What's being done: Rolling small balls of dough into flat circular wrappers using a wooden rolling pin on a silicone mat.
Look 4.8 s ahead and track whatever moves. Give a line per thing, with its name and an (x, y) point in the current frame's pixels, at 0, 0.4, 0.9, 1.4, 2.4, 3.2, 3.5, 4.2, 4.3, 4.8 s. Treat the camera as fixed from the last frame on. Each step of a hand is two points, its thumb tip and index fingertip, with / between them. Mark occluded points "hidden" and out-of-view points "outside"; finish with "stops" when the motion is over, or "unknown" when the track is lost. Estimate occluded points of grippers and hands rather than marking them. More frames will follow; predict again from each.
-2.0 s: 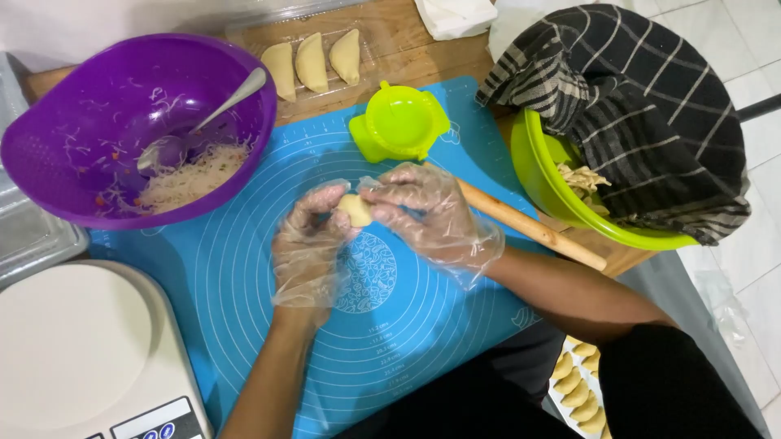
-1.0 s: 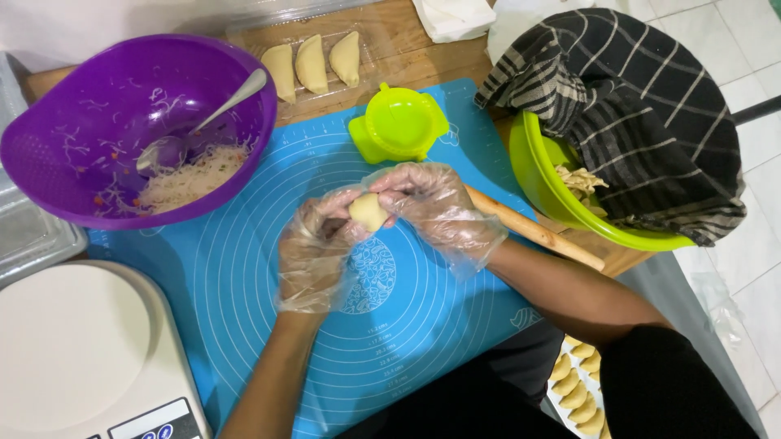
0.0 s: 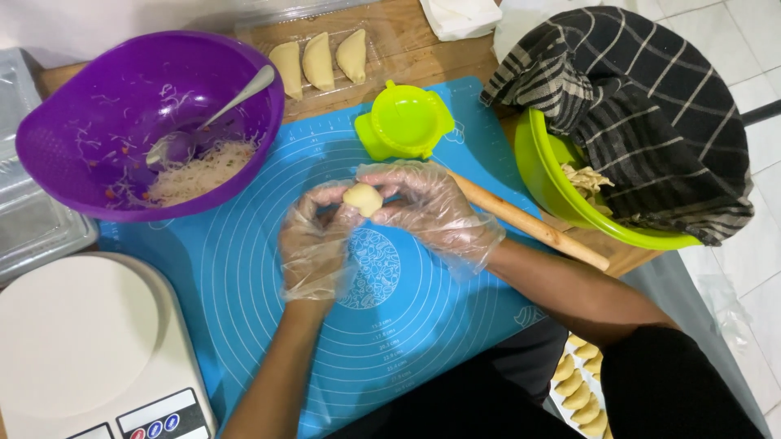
small pale dough ball: (362, 200) (372, 205) (381, 202) (379, 206) (368, 198) (366, 201) (358, 203) (361, 210) (365, 207) (355, 204)
left hand: (354, 201)/(344, 188) (357, 211)/(359, 210) (365, 210)/(355, 193) (362, 209)/(358, 197) (356, 214)/(349, 186) (364, 214)/(361, 179) (359, 209)/(352, 181) (359, 214)/(352, 192) (363, 217)/(363, 197) (361, 215)/(343, 188)
right hand: (370, 217)/(365, 175) (368, 223)/(364, 175) (367, 217)/(368, 188) (350, 220)/(370, 201) (371, 212)/(366, 187) (363, 215)/(369, 206) (366, 218)/(367, 209) (370, 220)/(360, 186) (372, 214)/(363, 185) (368, 215)/(363, 204)

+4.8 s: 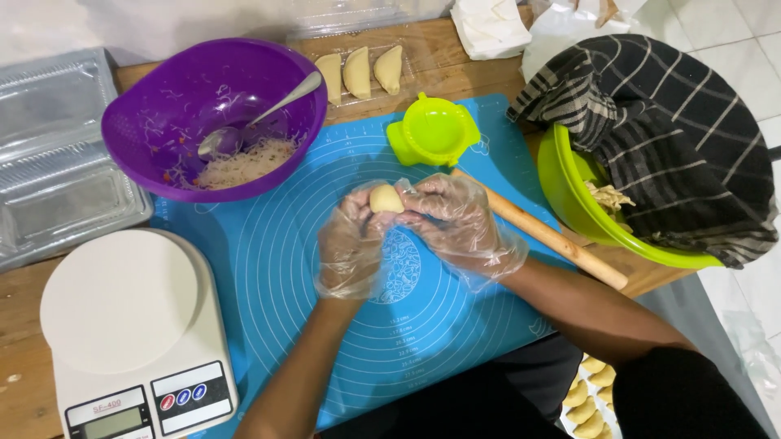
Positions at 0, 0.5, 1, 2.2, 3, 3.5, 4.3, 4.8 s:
left hand: (389, 212)/(375, 187) (408, 217)/(400, 195) (380, 207)/(380, 178) (367, 193)/(359, 191) (403, 216)/(380, 181) (411, 218)/(376, 176) (389, 212)/(356, 165) (384, 209)/(354, 166)
right hand: (398, 209)/(395, 198) (390, 217)/(410, 206) (394, 218)/(397, 178) (393, 217)/(393, 181) (401, 202)/(395, 188) (407, 190)/(399, 187) (391, 202)/(389, 182) (402, 188)/(392, 172)

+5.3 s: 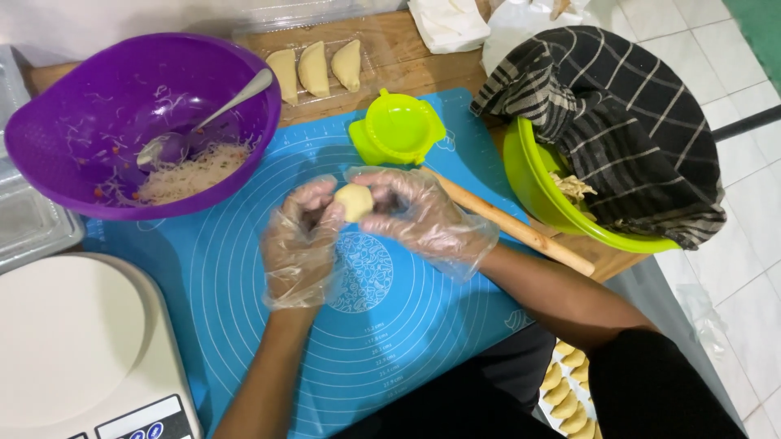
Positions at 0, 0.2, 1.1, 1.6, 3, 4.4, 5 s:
small pale dough ball: (354, 202) (361, 200) (375, 214) (366, 209) (361, 209) (359, 211) (368, 205)
left hand: (342, 203)/(326, 178) (364, 217)/(344, 178) (377, 225)/(364, 193) (364, 218)/(351, 200) (373, 228)/(352, 185) (374, 220)/(354, 205) (365, 218)/(356, 186)
right hand: (356, 221)/(351, 180) (354, 213)/(351, 179) (371, 189)/(368, 176) (375, 183)/(366, 180) (372, 205)/(368, 188) (360, 208)/(359, 206) (374, 193)/(379, 172)

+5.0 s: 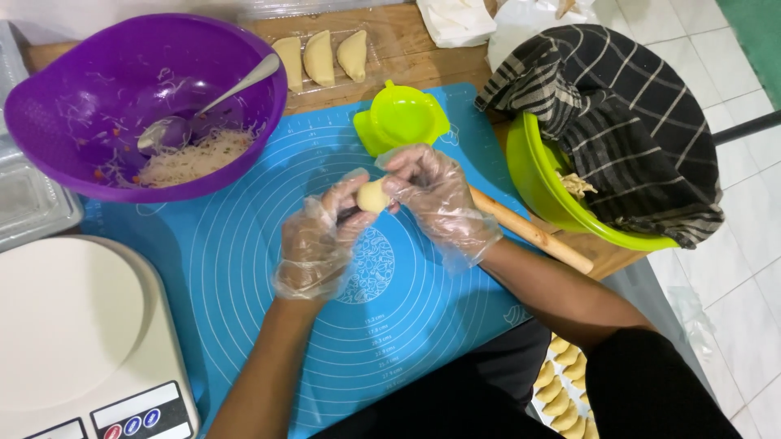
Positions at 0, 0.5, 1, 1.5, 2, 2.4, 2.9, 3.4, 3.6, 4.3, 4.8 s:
left hand: (370, 210)/(361, 177) (366, 212)/(343, 195) (371, 212)/(350, 170) (366, 209)/(356, 172) (375, 213)/(358, 180) (375, 214)/(362, 176) (377, 205)/(359, 194) (363, 201)/(350, 168) (378, 213)/(359, 176) (372, 215)/(356, 170) (368, 209)/(346, 163)
right hand: (379, 185)/(385, 164) (367, 203)/(360, 183) (386, 200)/(381, 183) (380, 183)/(378, 173) (370, 188)/(368, 196) (378, 192)/(382, 174) (369, 193)/(363, 178) (379, 185)/(383, 174) (381, 186)/(374, 181) (381, 180)/(377, 159) (359, 205)/(362, 187)

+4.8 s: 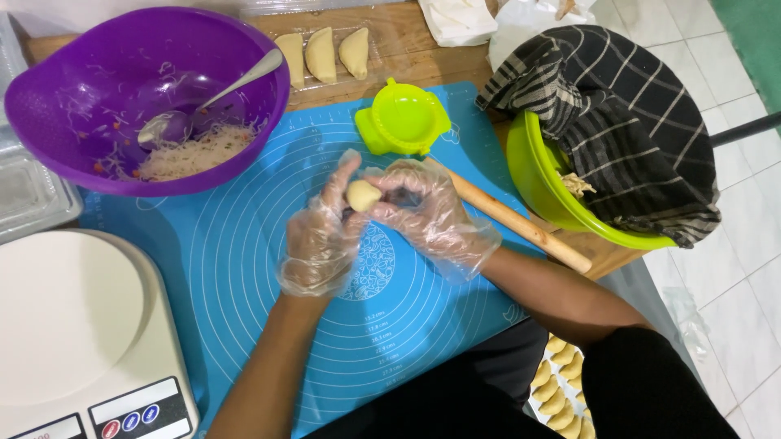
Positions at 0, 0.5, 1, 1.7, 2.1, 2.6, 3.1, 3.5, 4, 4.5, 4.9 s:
small pale dough ball: (362, 195) (373, 201) (377, 207) (369, 206) (367, 205) (368, 209) (374, 202) (356, 200) (379, 191) (368, 197) (369, 194)
left hand: (368, 208)/(346, 161) (386, 212)/(366, 170) (403, 230)/(371, 176) (369, 211)/(365, 198) (363, 204)/(365, 187) (369, 212)/(369, 161) (386, 211)/(373, 167) (365, 204)/(347, 166) (382, 212)/(357, 157) (377, 219)/(359, 176) (361, 193)/(358, 181)
right hand: (359, 203)/(362, 185) (379, 187)/(389, 202) (386, 192)/(398, 207) (376, 179)/(374, 190) (370, 184)/(366, 172) (365, 196)/(357, 199) (371, 195)/(368, 178) (379, 202)/(361, 190) (381, 192)/(382, 177) (366, 215)/(362, 214) (364, 212)/(358, 213)

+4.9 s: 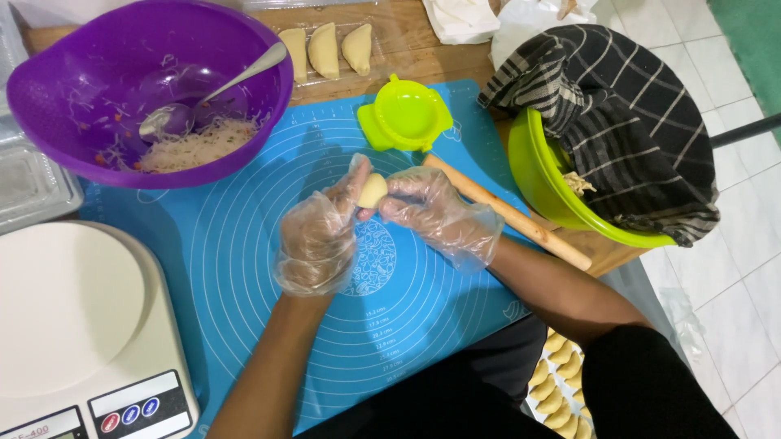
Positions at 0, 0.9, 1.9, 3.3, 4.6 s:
left hand: (364, 189)/(362, 177) (363, 199)/(353, 173) (361, 193)/(343, 158) (364, 200)/(354, 167) (377, 205)/(363, 187)
right hand: (368, 207)/(362, 208) (378, 187)/(377, 175) (367, 197)/(365, 157) (368, 192)/(371, 175) (381, 177)/(374, 182)

